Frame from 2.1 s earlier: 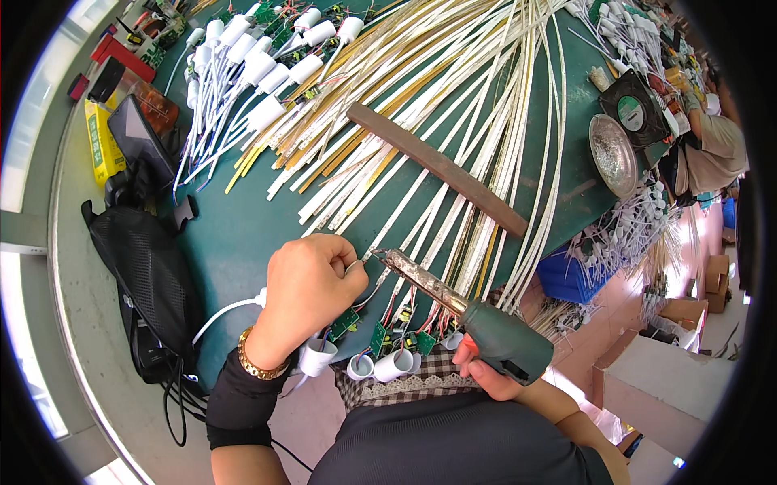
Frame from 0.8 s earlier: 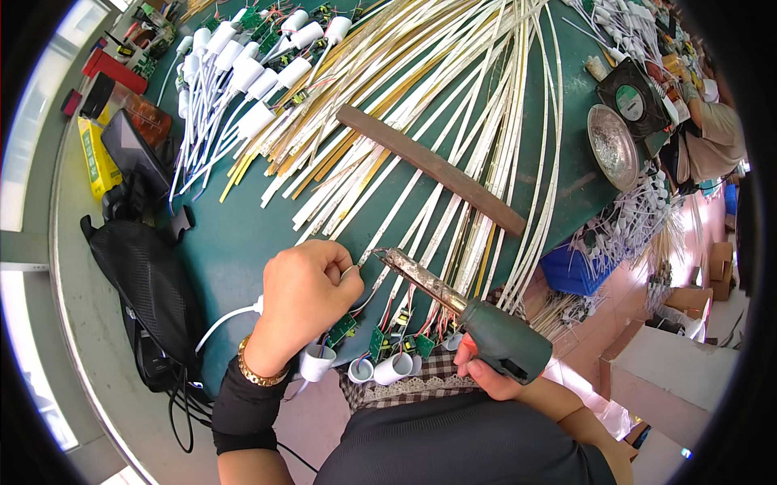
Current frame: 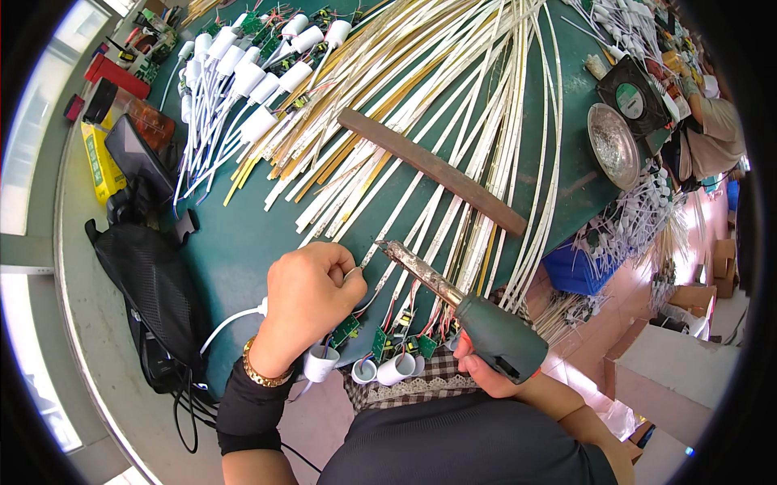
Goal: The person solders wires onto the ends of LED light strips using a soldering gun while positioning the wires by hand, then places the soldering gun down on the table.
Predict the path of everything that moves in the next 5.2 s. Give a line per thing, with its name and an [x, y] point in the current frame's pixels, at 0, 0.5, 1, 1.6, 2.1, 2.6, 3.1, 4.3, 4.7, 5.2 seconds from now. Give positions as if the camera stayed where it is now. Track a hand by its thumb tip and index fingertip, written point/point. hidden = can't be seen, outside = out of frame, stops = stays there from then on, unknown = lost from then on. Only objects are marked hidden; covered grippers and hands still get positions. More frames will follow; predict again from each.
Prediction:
green soldering gun: [475, 315] [469, 315] [457, 320] [453, 320] [446, 323] [441, 322] [444, 318] [476, 314] [472, 317] [475, 310]
white cap with cable and circuit board: [263, 307] [256, 311] [245, 313] [243, 313] [242, 313] [256, 309] stops
left hand: [350, 275]/[344, 275] [348, 278]/[342, 276] [343, 284]/[335, 273] [339, 278]/[335, 271] [334, 277]/[331, 275] [340, 269]/[337, 269] [344, 274]/[339, 274] stops
right hand: [462, 361]/[459, 340] [460, 356]/[456, 340] [456, 361]/[451, 338] [454, 359]/[445, 332] [452, 373]/[450, 324] [452, 379]/[449, 320] [452, 369]/[453, 321] [465, 355]/[463, 344] [460, 358]/[456, 331] [464, 357]/[460, 332]

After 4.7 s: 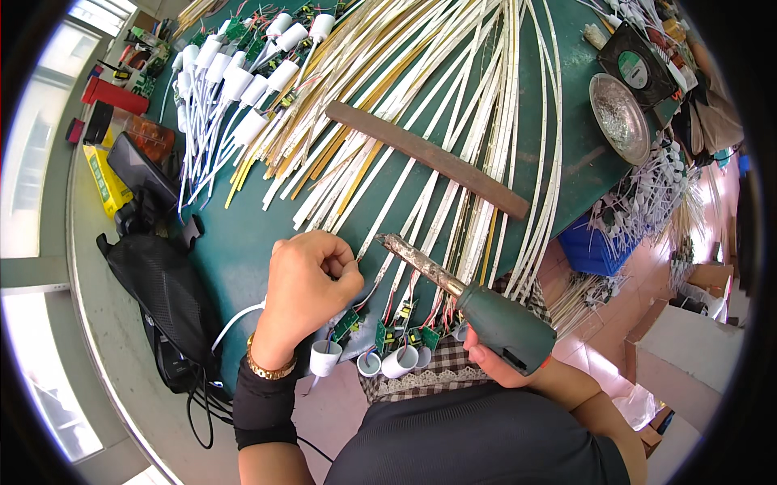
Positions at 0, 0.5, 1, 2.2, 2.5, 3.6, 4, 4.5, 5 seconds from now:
green soldering gun: [478, 306] [483, 299] [478, 302] [494, 314] [479, 325] [507, 295] [499, 293] [489, 304] [491, 302]
left hand: [343, 267]/[339, 267] [346, 269]/[342, 270] [346, 274]/[343, 271] [343, 300]/[350, 262] [350, 300]/[351, 259] [352, 301]/[351, 262] [346, 300]/[352, 259] [341, 304]/[353, 262] [328, 307]/[353, 262]
right hand: [468, 349]/[462, 321] [473, 347]/[467, 321] [468, 352]/[465, 330] [479, 352]/[467, 337] [472, 355]/[465, 335] [479, 346]/[474, 318] [474, 344]/[473, 335] [475, 347]/[465, 313] [476, 350]/[471, 319]

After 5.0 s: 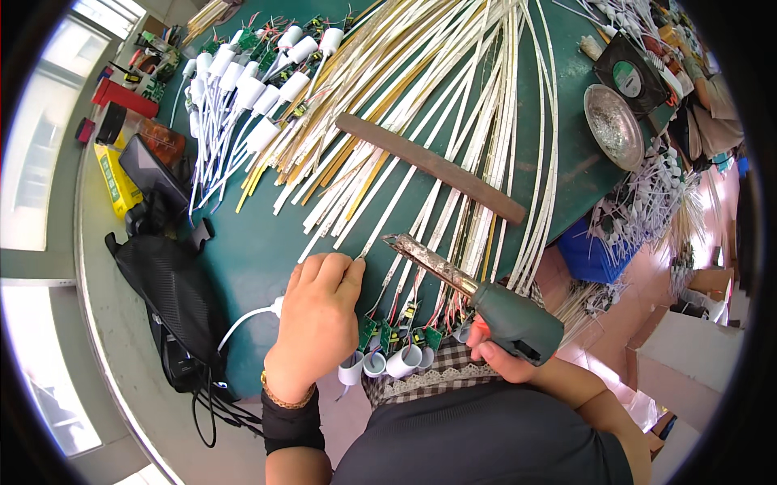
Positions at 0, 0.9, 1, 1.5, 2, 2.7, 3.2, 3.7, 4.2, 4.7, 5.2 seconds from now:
green soldering gun: [490, 303] [525, 295] [528, 295] [530, 295] [526, 293] [488, 287] [464, 297] [441, 302] [441, 300] [450, 302] [447, 300]
white cap with cable and circuit board: [277, 307] [291, 306] [304, 311] [326, 320] stops
white cap with cable and circuit board: [261, 135] [261, 135] [261, 135] [261, 135] [267, 105] [255, 281] stops
white LED strip: [410, 173] [420, 186] [434, 192] [440, 189] hidden hidden hidden hidden hidden hidden hidden
left hand: [335, 308]/[359, 265] [359, 287]/[379, 251] [364, 296]/[394, 261] [324, 211]/[339, 180] [294, 106]/[294, 104] [328, 257]/[325, 258] [330, 258]/[323, 263] [329, 267]/[327, 265] [331, 265]/[329, 263] stops
right hand: [477, 350]/[471, 320] [499, 348]/[495, 314] [504, 346]/[498, 317] [506, 343]/[498, 326] [504, 341]/[498, 314] [467, 339]/[465, 326] [452, 356]/[441, 318] [451, 347]/[423, 332] [445, 347]/[438, 337] [457, 337]/[432, 328] [454, 340]/[424, 321]

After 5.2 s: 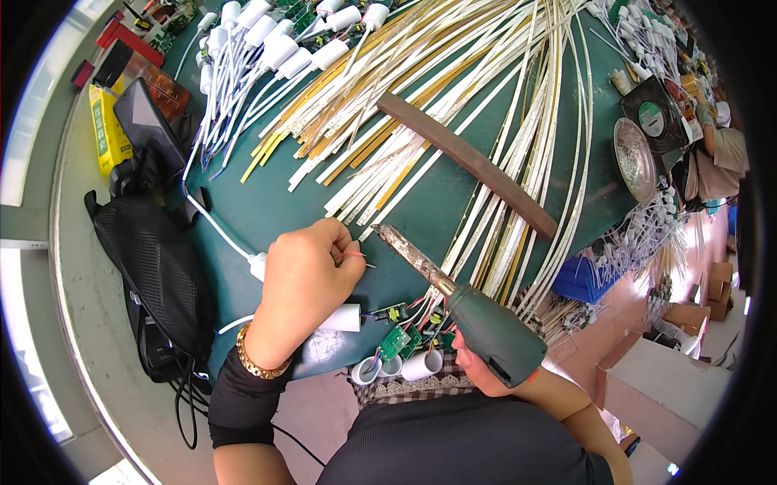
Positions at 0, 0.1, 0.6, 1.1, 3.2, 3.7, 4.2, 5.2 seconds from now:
green soldering gun: [466, 306] [467, 306] [461, 312] [460, 312] [466, 305] [481, 295] [517, 261] [525, 271]
left hand: [350, 254]/[343, 249] [352, 258]/[343, 248] [345, 250]/[336, 247] [348, 263]/[347, 266] unknown
right hand: [469, 346]/[440, 325] [466, 346]/[441, 327] [464, 350]/[444, 332] [454, 360]/[448, 339] [462, 356]/[460, 331] [469, 353]/[468, 335] [498, 345]/[488, 297] [506, 353]/[496, 305]

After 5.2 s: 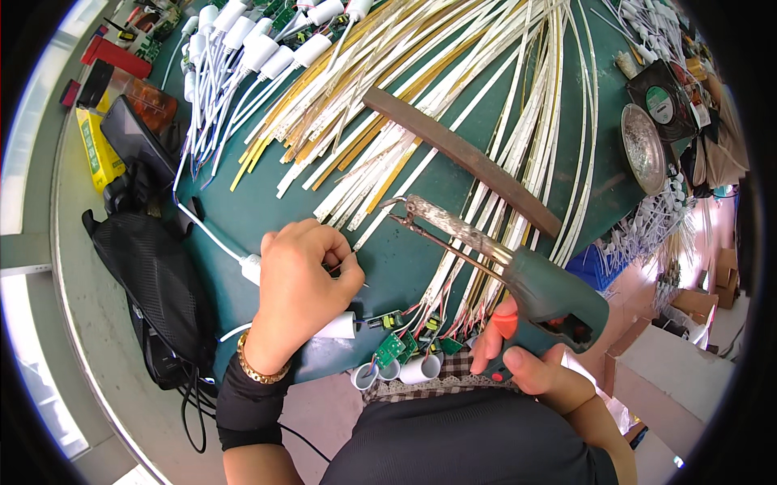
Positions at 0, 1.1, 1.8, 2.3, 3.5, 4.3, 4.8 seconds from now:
green soldering gun: [526, 274] [457, 313] [508, 277] [532, 251] [532, 255] [523, 252] [506, 267]
left hand: [342, 260]/[337, 264] [343, 301]/[349, 253] [344, 291]/[349, 255] [343, 292]/[347, 254] [336, 289]/[340, 273] [332, 275]/[333, 269] [332, 255]/[325, 253]
right hand: [504, 361]/[495, 309] [460, 374]/[450, 347] [489, 353]/[484, 313] [511, 325]/[506, 285] [509, 327]/[503, 282] [507, 326]/[502, 282] [488, 339]/[488, 301]

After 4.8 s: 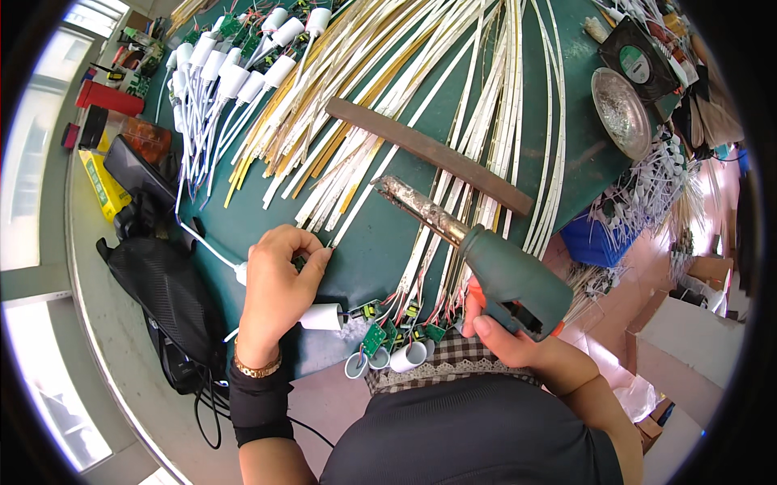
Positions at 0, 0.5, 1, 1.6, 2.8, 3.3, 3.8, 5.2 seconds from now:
green soldering gun: [483, 251] [431, 293] [429, 301] [465, 291] [537, 253] [559, 257] [572, 251] [599, 216]
white cap with cable and circuit board: [242, 274] [243, 272] [244, 273] [245, 273] [237, 270] [323, 300] [321, 360] [321, 360]
white LED strip: [392, 154] [392, 154] [392, 154] [392, 154] [384, 162] [448, 186] [443, 192] [443, 192]
left hand: [319, 256]/[312, 255] [323, 258]/[314, 256] [325, 257]/[315, 256] [327, 257]/[320, 258] [319, 260]/[310, 247] [412, 292]/[417, 283] [364, 213]/[364, 206] [395, 184]/[370, 134]
right hand: [472, 324]/[467, 286] [444, 357]/[438, 333] [452, 359]/[439, 337] [463, 356]/[460, 331] [516, 321]/[513, 280] [536, 318]/[531, 276] [549, 312]/[545, 272] [560, 240]/[575, 216]

